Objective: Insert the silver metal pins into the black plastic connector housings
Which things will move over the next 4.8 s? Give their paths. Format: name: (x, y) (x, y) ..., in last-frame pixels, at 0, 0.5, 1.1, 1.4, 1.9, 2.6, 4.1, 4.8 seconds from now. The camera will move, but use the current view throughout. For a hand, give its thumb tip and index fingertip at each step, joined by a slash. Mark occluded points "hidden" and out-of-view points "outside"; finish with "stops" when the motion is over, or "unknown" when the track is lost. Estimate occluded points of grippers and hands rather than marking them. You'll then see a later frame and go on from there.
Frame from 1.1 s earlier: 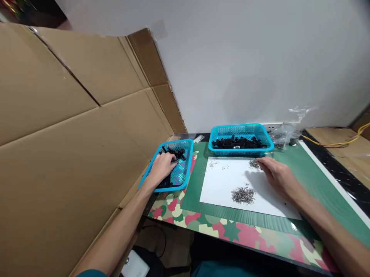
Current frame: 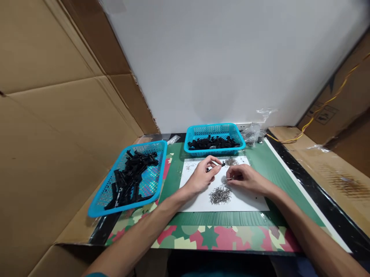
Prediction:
black plastic connector housing: (215, 165) (214, 168) (218, 176) (218, 175) (219, 172) (219, 171) (217, 165) (217, 166)
left hand: (225, 165)/(220, 165) (220, 167)/(221, 166) (220, 169)/(220, 172) (224, 175)/(227, 175) (223, 176)/(226, 177) (226, 177)/(226, 179) (218, 168)/(224, 167) (223, 171)/(224, 173)
right hand: (228, 182)/(231, 183) (230, 178)/(230, 182) (230, 174)/(231, 171) (230, 175)/(232, 172) (227, 174)/(228, 173) (226, 179)/(227, 167) (231, 170)/(229, 172) (228, 174)/(227, 176)

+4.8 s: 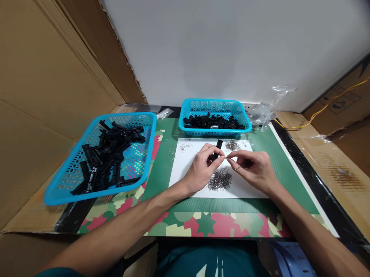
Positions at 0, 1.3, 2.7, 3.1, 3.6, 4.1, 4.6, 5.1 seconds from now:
black plastic connector housing: (217, 150) (228, 154) (223, 160) (221, 162) (219, 161) (214, 160) (200, 137) (203, 138)
thin metal pick tool: hidden hidden (235, 158) (233, 148) (231, 148) (229, 148) hidden hidden
left hand: (225, 156)/(225, 158) (224, 158)/(231, 147) (219, 163)/(222, 159) (221, 164)/(223, 162) (220, 164)/(223, 161) (217, 163)/(220, 162) (201, 139)/(196, 139) (206, 144)/(207, 145)
right hand: (230, 160)/(228, 161) (227, 164)/(225, 168) (234, 155)/(225, 156) (226, 152)/(228, 155) (223, 154)/(225, 158) (221, 151)/(223, 156) (247, 142)/(243, 146) (240, 154)/(241, 156)

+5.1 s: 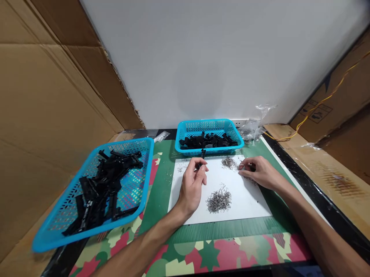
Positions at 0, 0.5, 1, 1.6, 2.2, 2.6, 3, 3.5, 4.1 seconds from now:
black plastic connector housing: (201, 159) (207, 162) (209, 163) (220, 174) (216, 170) (214, 170) (218, 172) (224, 179) (225, 180)
thin metal pick tool: hidden hidden hidden (235, 182) (235, 184) (232, 186) (243, 168) (233, 174) (234, 175)
left hand: (204, 165)/(206, 166) (211, 171)/(212, 171) (214, 174)/(214, 177) (223, 178)/(222, 187) (223, 180)/(220, 186) (220, 179)/(220, 186) (216, 179)/(219, 166) (223, 182)/(228, 177) (225, 185)/(230, 177)
right hand: (239, 170)/(241, 172) (243, 165)/(242, 167) (240, 163)/(242, 166) (225, 184)/(226, 187) (225, 182)/(224, 185) (224, 183)/(223, 187) (236, 167)/(236, 170) (233, 175)/(230, 177) (233, 176)/(231, 178)

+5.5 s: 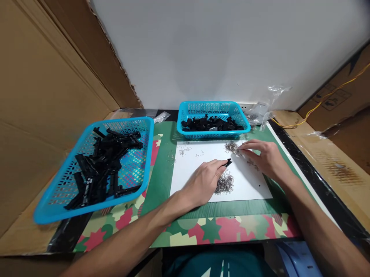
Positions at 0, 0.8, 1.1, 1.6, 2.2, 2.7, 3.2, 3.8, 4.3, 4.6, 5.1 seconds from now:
black plastic connector housing: (227, 163) (227, 165) (229, 164) (216, 154) hidden hidden hidden hidden hidden hidden hidden
black plastic connector housing: hidden hidden hidden hidden hidden hidden hidden hidden (124, 137) (103, 121) (190, 155)
thin metal pick tool: (240, 150) (237, 152) (239, 153) (251, 142) (253, 137) (251, 136) (253, 136) (249, 144) hidden hidden hidden
left hand: (226, 166)/(230, 161) (226, 168)/(232, 162) (226, 166)/(231, 162) (215, 151)/(218, 152) (216, 100)/(200, 111) (192, 113)/(183, 119) (185, 103)/(185, 108) (137, 149)/(134, 145) (135, 137)/(132, 140) (111, 116)/(107, 120) (211, 138)/(202, 143)
right hand: (242, 149)/(238, 152) (233, 153)/(236, 159) (235, 153)/(236, 159) (253, 137)/(249, 142) (250, 138)/(247, 144) (247, 139)/(246, 146) (249, 140)/(246, 147) (248, 146)/(242, 149) (247, 143)/(242, 148) (229, 165)/(227, 168) (225, 167)/(223, 169)

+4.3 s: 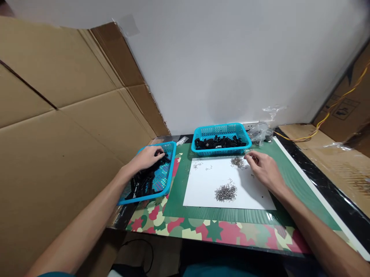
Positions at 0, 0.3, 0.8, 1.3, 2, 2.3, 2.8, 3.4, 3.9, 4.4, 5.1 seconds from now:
black plastic connector housing: (160, 155) (151, 146) (196, 164) (215, 161) (218, 166) (217, 167) (217, 166) (217, 170) (217, 170) (221, 166) (224, 168)
left hand: (166, 154)/(165, 156) (155, 142)/(152, 145) (209, 152)/(205, 156) (223, 164)/(224, 164) (225, 167)/(223, 172) (226, 168)/(222, 173) (226, 168)/(222, 171) (225, 168)/(225, 172) (225, 167)/(225, 173) (225, 173)/(225, 157) (225, 179)/(226, 156)
right hand: (246, 156)/(244, 160) (233, 175)/(233, 178) (231, 177)/(230, 180) (232, 167)/(235, 170) (222, 168)/(226, 169) (225, 170)/(225, 169) (228, 170)/(226, 172) (225, 174)/(230, 176) (225, 170)/(228, 173) (232, 167)/(234, 169) (226, 179)/(226, 182)

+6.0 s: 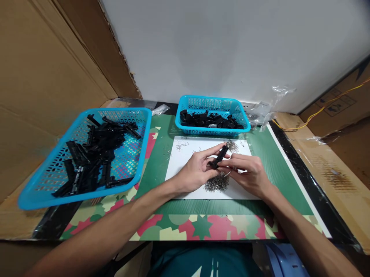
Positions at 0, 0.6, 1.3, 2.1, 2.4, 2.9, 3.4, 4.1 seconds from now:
left hand: (224, 174)/(227, 143) (226, 177)/(231, 144) (220, 179)/(228, 142) (220, 155)/(224, 143) stops
right hand: (222, 168)/(217, 169) (225, 170)/(219, 172) (224, 166)/(218, 169) (222, 168)/(218, 167) (223, 168)/(219, 169) (223, 170)/(218, 172) (224, 167)/(218, 167) (231, 161)/(223, 166)

